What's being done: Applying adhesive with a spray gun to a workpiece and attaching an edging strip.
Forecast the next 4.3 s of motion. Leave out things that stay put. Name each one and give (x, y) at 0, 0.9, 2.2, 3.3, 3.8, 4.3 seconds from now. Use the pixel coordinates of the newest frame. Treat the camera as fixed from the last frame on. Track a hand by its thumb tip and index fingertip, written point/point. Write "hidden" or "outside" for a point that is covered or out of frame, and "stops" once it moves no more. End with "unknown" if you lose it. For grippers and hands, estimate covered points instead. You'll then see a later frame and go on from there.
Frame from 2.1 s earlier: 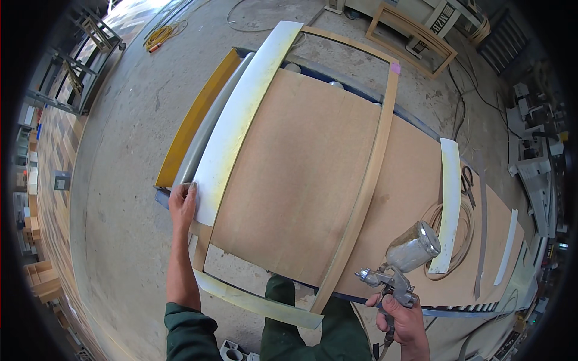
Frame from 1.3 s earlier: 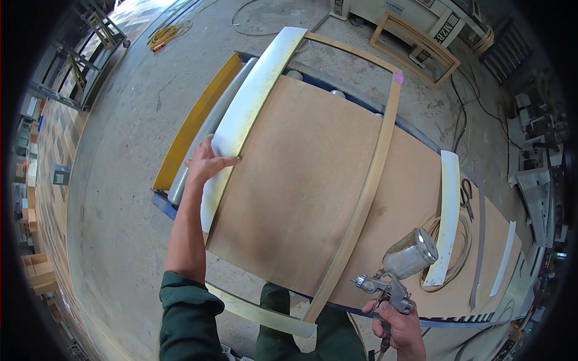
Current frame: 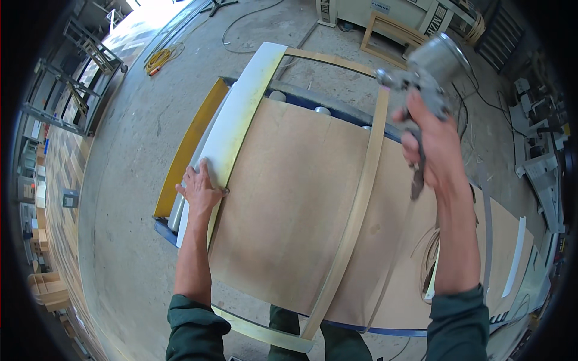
metal spray gun with cup: (426, 83) (370, 65) (410, 227) (414, 230) stops
short wide white strip: (432, 282) (432, 282) (432, 282) (472, 222) (486, 150) (347, 48)
left hand: (223, 195)/(202, 161) (221, 199)/(203, 162) (211, 193)/(205, 175) (278, 191)/(262, 177) (283, 199)/(269, 185) (288, 202)/(271, 186)
right hand: (415, 95)/(406, 109) (352, 65)/(352, 80) (397, 240)/(391, 242) (445, 243)/(455, 239) (485, 180)/(483, 171) (361, 48)/(356, 46)

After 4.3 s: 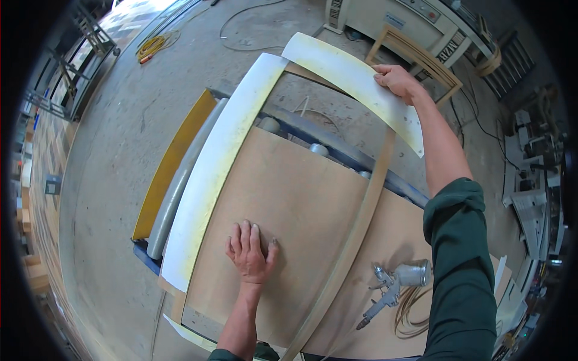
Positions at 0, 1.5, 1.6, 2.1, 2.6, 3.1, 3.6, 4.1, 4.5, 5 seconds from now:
narrow strip, grey on one side and yellowish white on the other: (469, 284) (469, 284) (469, 284) (470, 280) (465, 271) (505, 241) (511, 123) (376, 52) (357, 85) (351, 82)
left hand: (271, 243)/(254, 226) (262, 240)/(246, 223) (262, 237)/(246, 220) (255, 229)/(238, 212) (251, 227)/(234, 213) (254, 232)/(239, 216) (263, 241)/(248, 225) (276, 243)/(258, 227) stops
right hand: (375, 77)/(369, 72) (459, 191)/(468, 180) (473, 244)/(480, 237) (464, 295)/(476, 289) (459, 292)/(469, 285) (510, 254)/(509, 251) (512, 117)/(513, 101) (403, 72)/(391, 53) (393, 99)/(381, 85) (375, 95)/(378, 83)

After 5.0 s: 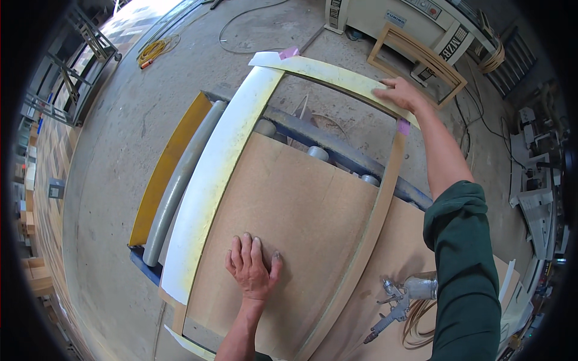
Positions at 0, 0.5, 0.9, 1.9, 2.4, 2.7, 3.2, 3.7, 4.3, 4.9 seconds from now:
metal spray gun with cup: (403, 300) (403, 300) (403, 300) (403, 300) (403, 300) (403, 300) (403, 300) (404, 294) (480, 307) (439, 164)
narrow strip, grey on one side and yellowish white on the other: (352, 81) (353, 88) (353, 88) (359, 89) (357, 91) (365, 91) stops
left hand: (277, 256)/(257, 239) (274, 259)/(255, 240) (274, 259)/(255, 240) (277, 260)/(258, 241) (278, 259)/(257, 242) (278, 258)/(258, 240) (269, 246)/(250, 229) (266, 245)/(257, 235) (272, 249)/(258, 238) (274, 256)/(259, 243)
right hand: (378, 95)/(381, 82) (367, 109)/(366, 87) (365, 108)/(365, 90) (314, 89)/(308, 73) (306, 92)/(303, 77) (316, 88)/(315, 68) (472, 276)/(484, 256) (385, 308)/(386, 299) (454, 327)/(443, 290) (416, 174)/(393, 196)

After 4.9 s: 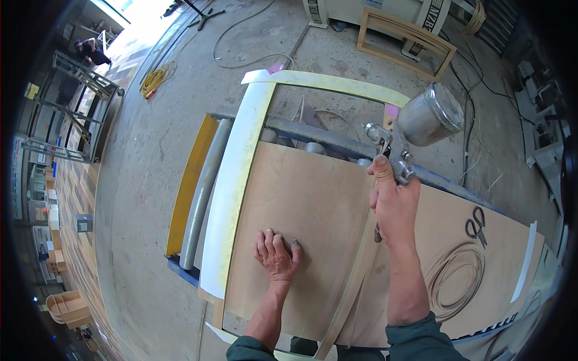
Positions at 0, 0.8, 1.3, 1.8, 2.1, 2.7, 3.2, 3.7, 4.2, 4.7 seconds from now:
metal spray gun with cup: (404, 140) (349, 144) (412, 178) (421, 187) (381, 144) (389, 177) (398, 149) (361, 230) (364, 264) (365, 250)
left hand: (294, 245)/(279, 235) (292, 245)/(277, 234) (289, 243)/(276, 234) (291, 243)/(276, 234) (291, 244)/(276, 234) (287, 243)/(273, 234) (287, 243)/(272, 234) (283, 239)/(276, 231) (241, 188)/(229, 187) (232, 170)/(217, 166)
right hand: (383, 153)/(374, 175) (320, 168)/(325, 180) (384, 197)/(378, 211) (399, 201)/(396, 191) (357, 167)/(353, 177) (369, 206)/(363, 201) (375, 166)/(366, 172) (348, 243)/(347, 228) (357, 274)/(358, 253) (354, 263)/(350, 251)

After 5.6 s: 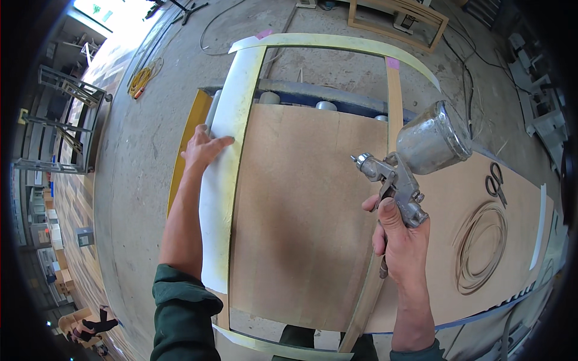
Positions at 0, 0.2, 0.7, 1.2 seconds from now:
metal spray gun with cup: (405, 170) (411, 149) (416, 107) (425, 153)
right hand: (388, 197)/(372, 209) (390, 173)/(376, 190) (390, 128)/(382, 151) (402, 186)/(387, 179)

